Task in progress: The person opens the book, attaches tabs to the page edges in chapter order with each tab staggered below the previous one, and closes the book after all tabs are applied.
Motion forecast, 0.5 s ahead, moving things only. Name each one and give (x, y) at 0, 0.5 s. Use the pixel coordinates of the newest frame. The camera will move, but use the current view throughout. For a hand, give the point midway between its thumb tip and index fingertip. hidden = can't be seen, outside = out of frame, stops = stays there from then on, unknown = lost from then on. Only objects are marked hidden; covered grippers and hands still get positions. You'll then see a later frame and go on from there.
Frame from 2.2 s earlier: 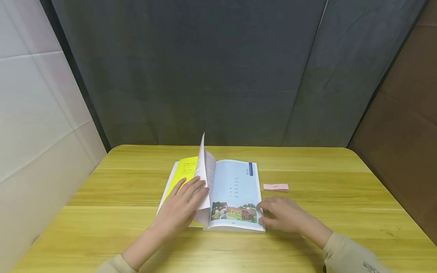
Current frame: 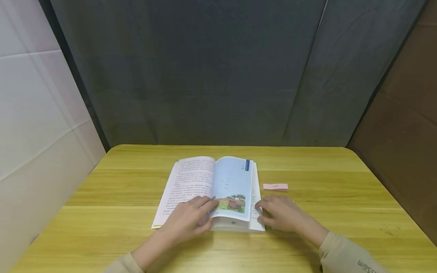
left hand: (207, 209) (194, 196)

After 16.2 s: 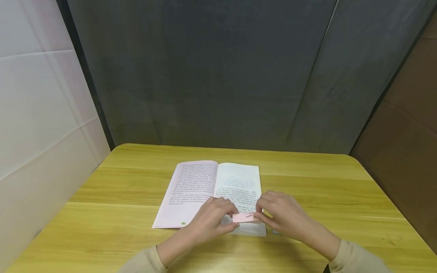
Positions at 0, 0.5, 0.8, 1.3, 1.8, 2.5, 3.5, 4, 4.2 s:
pink sticky tab pad: (247, 218) (247, 218) (247, 218) (245, 220) (243, 222) (238, 227) (220, 252) stops
single pink sticky tab: hidden hidden hidden (246, 219) (245, 220) (244, 215) (249, 201) (251, 198) (252, 197)
left hand: (228, 220) (228, 220) (228, 220) (227, 222) (227, 223) (216, 227) (199, 252) (197, 255) (204, 245)
right hand: (247, 215) (244, 214) (247, 216) (243, 219) (241, 223) (245, 216) (251, 200) (252, 197) (253, 195)

